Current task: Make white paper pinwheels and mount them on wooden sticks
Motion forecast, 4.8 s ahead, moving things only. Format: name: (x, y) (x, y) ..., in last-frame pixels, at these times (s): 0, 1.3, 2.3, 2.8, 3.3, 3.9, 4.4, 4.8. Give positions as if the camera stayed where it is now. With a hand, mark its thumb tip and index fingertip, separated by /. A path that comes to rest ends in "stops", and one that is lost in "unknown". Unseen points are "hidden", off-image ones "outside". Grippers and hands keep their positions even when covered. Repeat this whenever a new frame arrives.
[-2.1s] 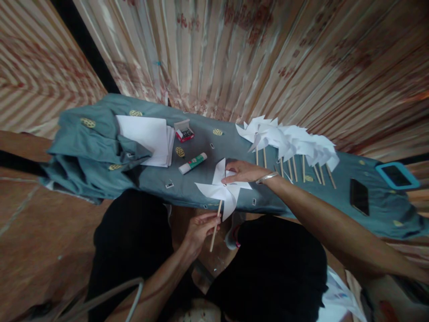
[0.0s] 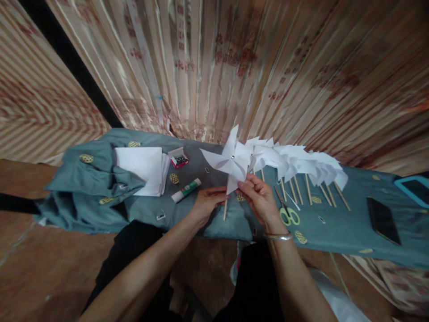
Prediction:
right hand: (237, 183)/(238, 176) (252, 174)/(255, 170) (240, 182)/(241, 178) (232, 185)/(233, 183) (264, 170)/(268, 165) (252, 175)/(255, 170) (244, 180)/(247, 175) (240, 182)/(244, 178)

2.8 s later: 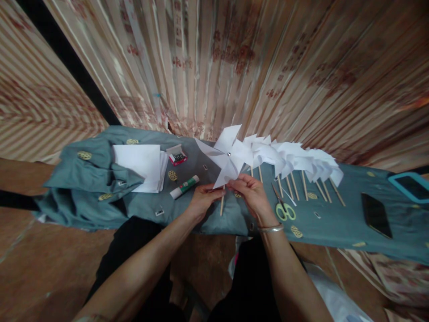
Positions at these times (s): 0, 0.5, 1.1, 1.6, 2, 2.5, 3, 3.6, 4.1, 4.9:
white paper pinwheel on a wooden stick: (229, 157) (232, 160) (229, 158) (225, 157) (225, 157) (226, 157) (227, 158) (229, 159) (234, 162) (236, 164)
right hand: (229, 181)/(230, 180) (260, 166)/(265, 162) (249, 171)/(252, 167) (240, 176)/(244, 171) (237, 178)/(241, 174) (232, 180)/(235, 177) (228, 181)/(234, 185) (223, 183)/(229, 179) (262, 167)/(265, 162) (254, 170)/(258, 164)

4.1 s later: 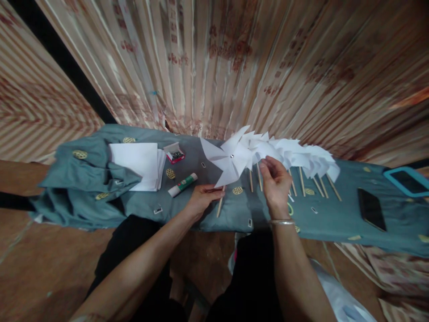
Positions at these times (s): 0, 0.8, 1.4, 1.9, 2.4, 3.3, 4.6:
white paper pinwheel on a wooden stick: (231, 159) (233, 161) (230, 159) (229, 158) (227, 156) (232, 157) (238, 145)
right hand: (260, 164)/(262, 158) (252, 167)/(256, 161) (245, 171)/(248, 164) (241, 173)/(244, 167) (233, 175)/(236, 170) (233, 182)/(233, 177) (232, 181)/(234, 187)

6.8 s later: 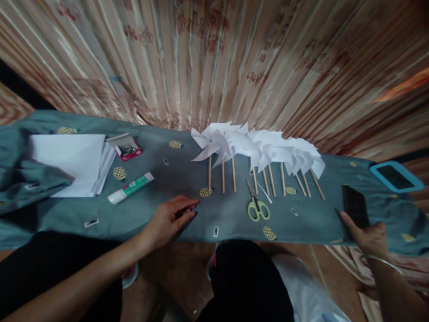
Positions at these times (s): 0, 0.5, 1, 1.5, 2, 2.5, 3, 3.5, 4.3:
black smartphone: hidden (351, 211) (304, 258) hidden hidden hidden hidden (24, 230) (81, 232)
left hand: (194, 211)/(200, 205) (195, 212)/(201, 206) (200, 223)/(205, 213) (132, 180)/(165, 167) (119, 162)/(157, 164) (130, 166)/(168, 175) (134, 170)/(167, 173) (137, 170)/(167, 170) (154, 176)/(174, 177)

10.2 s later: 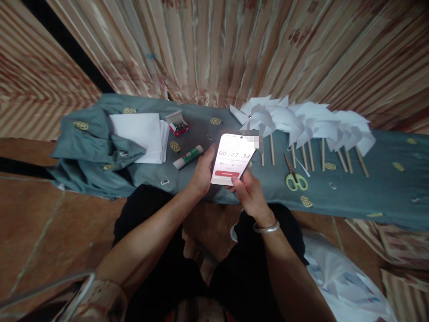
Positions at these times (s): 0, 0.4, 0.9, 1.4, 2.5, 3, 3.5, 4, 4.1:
black smartphone: (233, 160) (232, 160) (234, 161) (236, 163) (235, 157) (229, 151) (229, 151) (233, 152) (234, 153)
left hand: (214, 143)/(225, 144) (214, 143)/(225, 145) (218, 144)/(230, 146) (216, 145)/(233, 150) (213, 139)/(232, 146) (207, 136)/(230, 142) (208, 137)/(230, 141) (212, 138)/(234, 142) (214, 139)/(235, 143)
right hand: (232, 176)/(227, 167) (231, 177)/(228, 170) (232, 179)/(230, 169) (233, 182)/(232, 170) (233, 174)/(231, 164) (234, 169)/(227, 168) stops

